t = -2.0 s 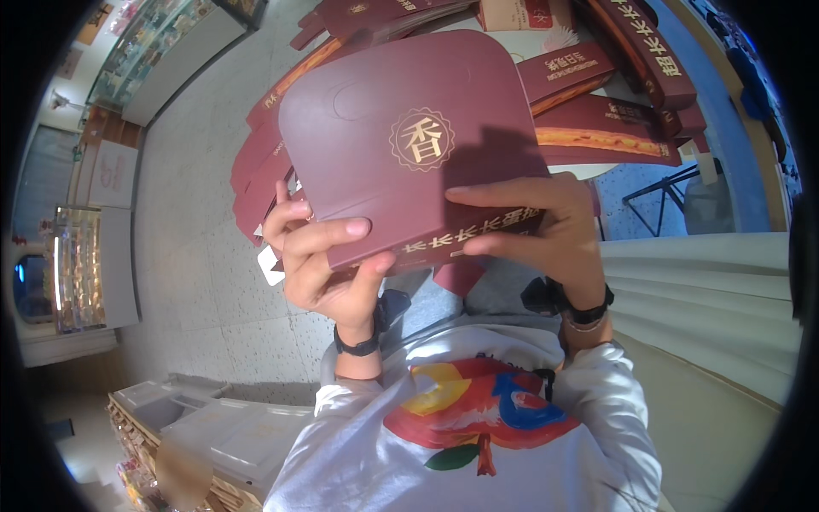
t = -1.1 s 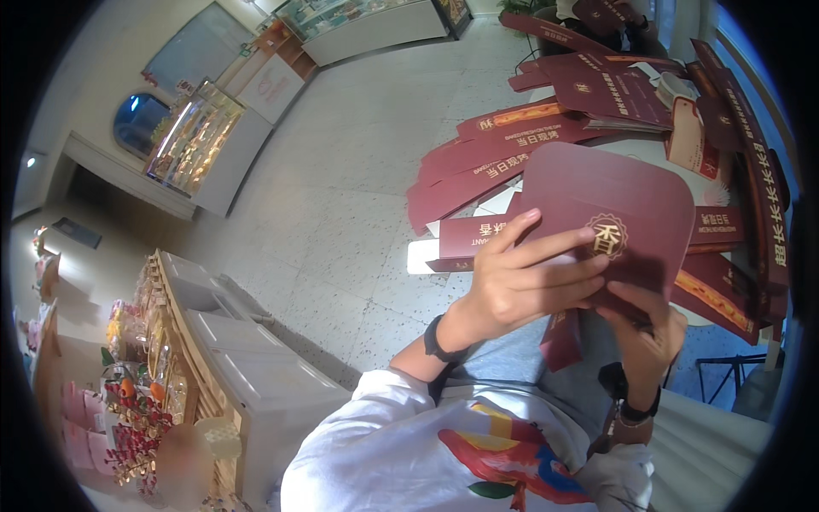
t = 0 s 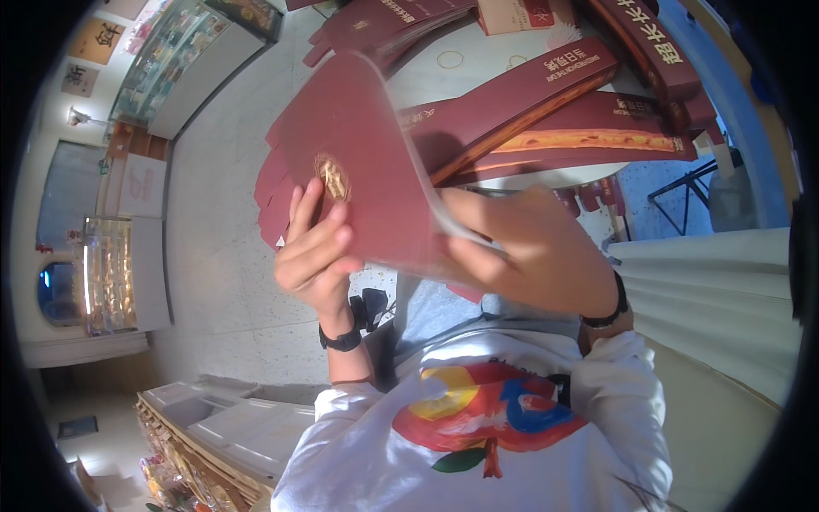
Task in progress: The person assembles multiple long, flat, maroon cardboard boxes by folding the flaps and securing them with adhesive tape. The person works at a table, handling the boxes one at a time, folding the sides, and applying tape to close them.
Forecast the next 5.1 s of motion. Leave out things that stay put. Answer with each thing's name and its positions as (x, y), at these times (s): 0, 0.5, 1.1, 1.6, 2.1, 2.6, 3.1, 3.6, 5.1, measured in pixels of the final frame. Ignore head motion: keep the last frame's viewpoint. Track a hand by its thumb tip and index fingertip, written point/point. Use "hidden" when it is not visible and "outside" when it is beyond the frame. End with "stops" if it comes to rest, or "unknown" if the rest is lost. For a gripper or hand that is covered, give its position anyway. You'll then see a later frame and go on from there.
maroon cardboard carrier sleeve with handle: (365, 179) (367, 175) (380, 139) (378, 162) (395, 185) (408, 178) (399, 147) (415, 155) (423, 173)
left hand: (363, 270)/(348, 221) (435, 229)/(408, 194) (399, 206)/(404, 180) (403, 221)/(395, 200) (359, 247)/(363, 242) (365, 243)/(366, 233) (462, 239)/(401, 135) (451, 238)/(414, 164) (450, 267)/(353, 179)
right hand: (447, 247)/(427, 200) (458, 227)/(422, 178) (453, 194)/(434, 138) (420, 212)/(415, 148) (489, 153)/(489, 128) (502, 198)/(483, 162) (461, 225)/(447, 172) (447, 247)/(439, 192) (404, 279)/(443, 207)

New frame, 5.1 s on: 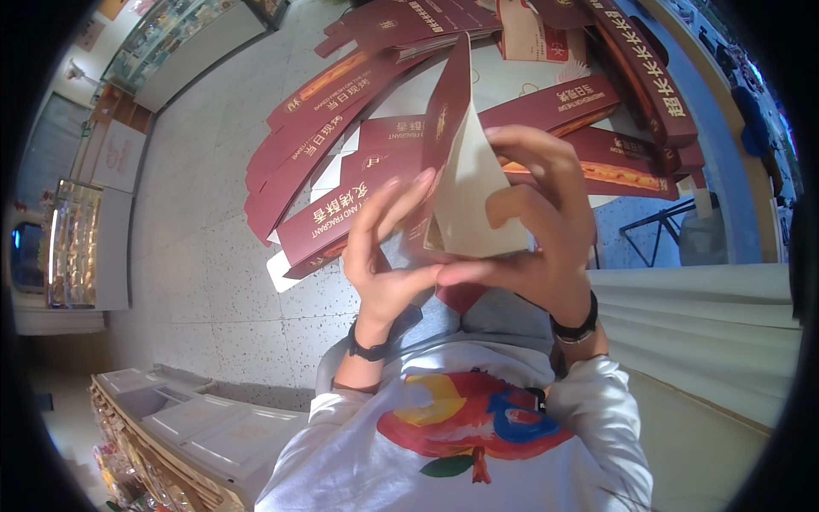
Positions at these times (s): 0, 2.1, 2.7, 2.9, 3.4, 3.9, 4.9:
maroon cardboard carrier sleeve with handle: (463, 179) (502, 231) (515, 254) (499, 260) (500, 269) (505, 270) (465, 234)
left hand: (468, 274)/(383, 172) (502, 293)/(483, 178) (518, 330)/(476, 149) (503, 338)/(478, 181) (504, 333)/(491, 210) (481, 338)/(493, 236) (465, 274)/(399, 172)
right hand: (435, 280)/(486, 214) (505, 319)/(527, 228) (504, 331)/(566, 259) (485, 341)/(556, 267) (512, 345)/(508, 258) (550, 302)/(546, 269) (488, 265)/(506, 194)

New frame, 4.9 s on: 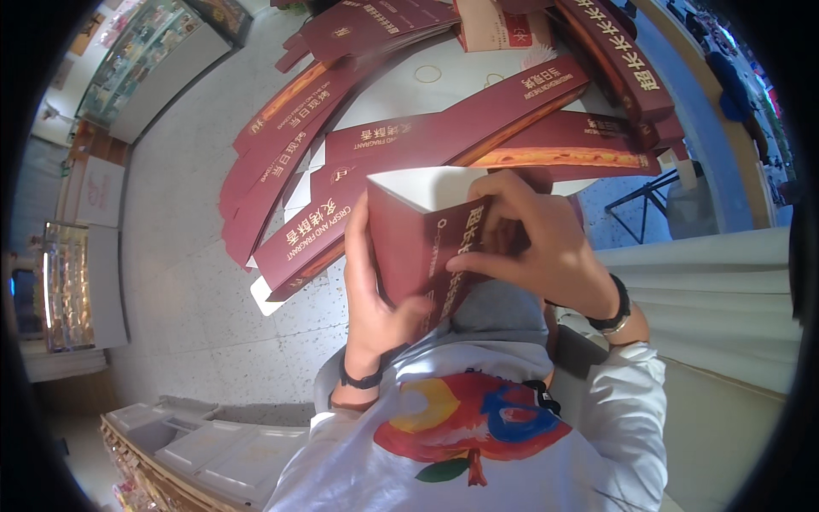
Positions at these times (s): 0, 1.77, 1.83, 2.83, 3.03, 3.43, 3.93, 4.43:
maroon cardboard carrier sleeve with handle: (433, 243) (421, 257) (421, 257) (430, 253) (432, 251) (436, 269) (458, 278) (459, 277)
left hand: (437, 284)/(359, 188) (394, 291)/(348, 219) (403, 301)/(349, 224) (448, 316)/(427, 253) (445, 311)/(419, 250) (428, 291)/(361, 225) (449, 300)/(405, 221) (462, 329)/(413, 206)
right hand: (461, 272)/(470, 197) (460, 277)/(468, 231) (459, 276)/(466, 235) (460, 277)/(460, 241) (458, 275)/(462, 233) (513, 265)/(503, 219) (484, 291)/(492, 281) (490, 301)/(488, 292)

